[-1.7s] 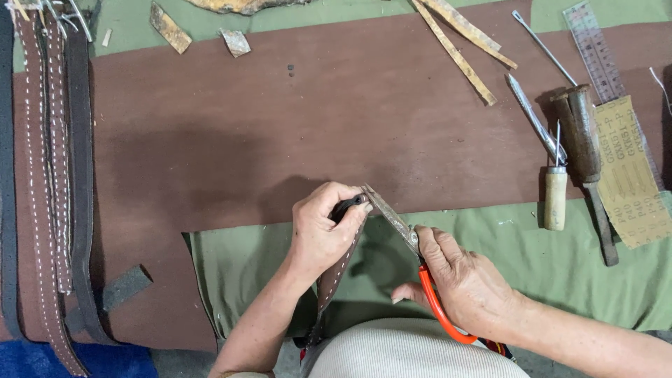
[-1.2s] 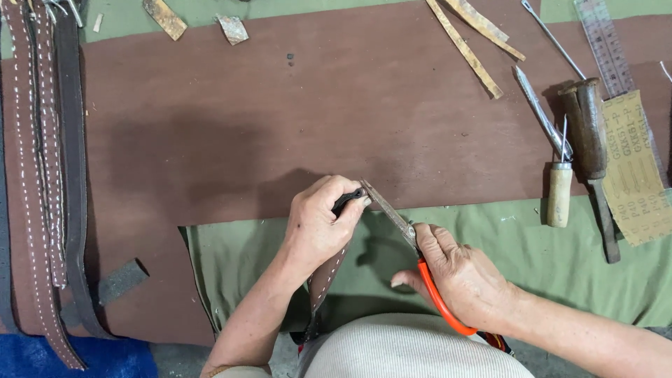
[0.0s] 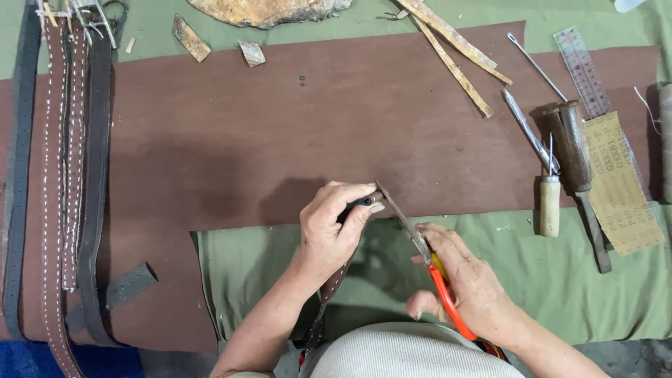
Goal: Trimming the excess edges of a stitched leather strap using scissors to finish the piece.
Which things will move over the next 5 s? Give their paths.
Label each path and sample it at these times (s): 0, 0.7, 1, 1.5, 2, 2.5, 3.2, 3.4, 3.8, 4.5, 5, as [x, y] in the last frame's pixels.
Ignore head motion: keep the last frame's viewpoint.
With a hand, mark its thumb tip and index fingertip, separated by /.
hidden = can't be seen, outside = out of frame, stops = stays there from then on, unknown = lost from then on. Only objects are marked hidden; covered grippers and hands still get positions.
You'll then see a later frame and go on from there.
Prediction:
scissors with red and yellow handles: [423, 249] [435, 250] [431, 245] [427, 240] [425, 238] [419, 232] [485, 152] [482, 148] stops
brown leather strap with white stitching: [335, 281] [340, 281] [341, 283] [336, 284] [337, 283] [338, 281] [342, 275] [350, 283] [388, 253] [357, 257] [355, 257]
left hand: [369, 201]/[370, 189] [369, 204]/[372, 196] [372, 211]/[374, 205] [375, 205]/[374, 204] [372, 205]/[371, 205] [370, 198]/[366, 193] [386, 226]/[380, 204] [396, 232]/[391, 213] [404, 230]/[387, 185] [407, 193]/[407, 190] [396, 182]/[393, 184]
right hand: [406, 309]/[415, 232] [405, 300]/[433, 233] [396, 293]/[429, 227] [396, 293]/[424, 226] [399, 288]/[427, 224] [393, 279]/[424, 221] [480, 188]/[496, 143] [461, 209]/[443, 206] [429, 164]/[425, 160] [426, 152]/[425, 157] [403, 164]/[408, 171]

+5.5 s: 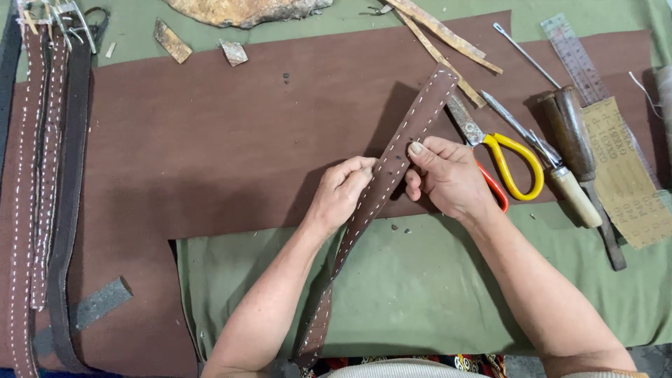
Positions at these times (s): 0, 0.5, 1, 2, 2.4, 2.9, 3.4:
brown leather strap with white stitching: [344, 248] [345, 249] [344, 248] [346, 255] [339, 274] [383, 229] [322, 221]
left hand: [371, 170]/[380, 168] [383, 177]/[384, 180] [374, 178]/[387, 175] [386, 182]/[395, 185] [380, 177]/[368, 163] [389, 260]/[389, 260] [282, 275]/[266, 241]
right hand: [410, 143]/[416, 166] [396, 159]/[405, 168] [402, 159]/[408, 163] [406, 164]/[400, 156] [401, 202]/[388, 173] [427, 151]/[422, 151] [423, 145]/[442, 157]

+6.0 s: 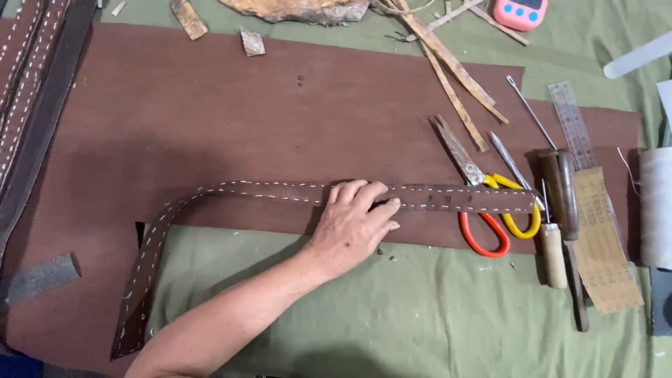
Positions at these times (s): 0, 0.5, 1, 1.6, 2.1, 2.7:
brown leather strap with white stitching: [289, 192] [294, 193] [306, 190] [304, 192] [296, 191] [309, 191]
left hand: [393, 224]/[396, 205] [399, 223]/[401, 204] [403, 219]/[403, 201] [400, 217]/[401, 195] [382, 202]/[392, 179] [415, 209]/[417, 189]

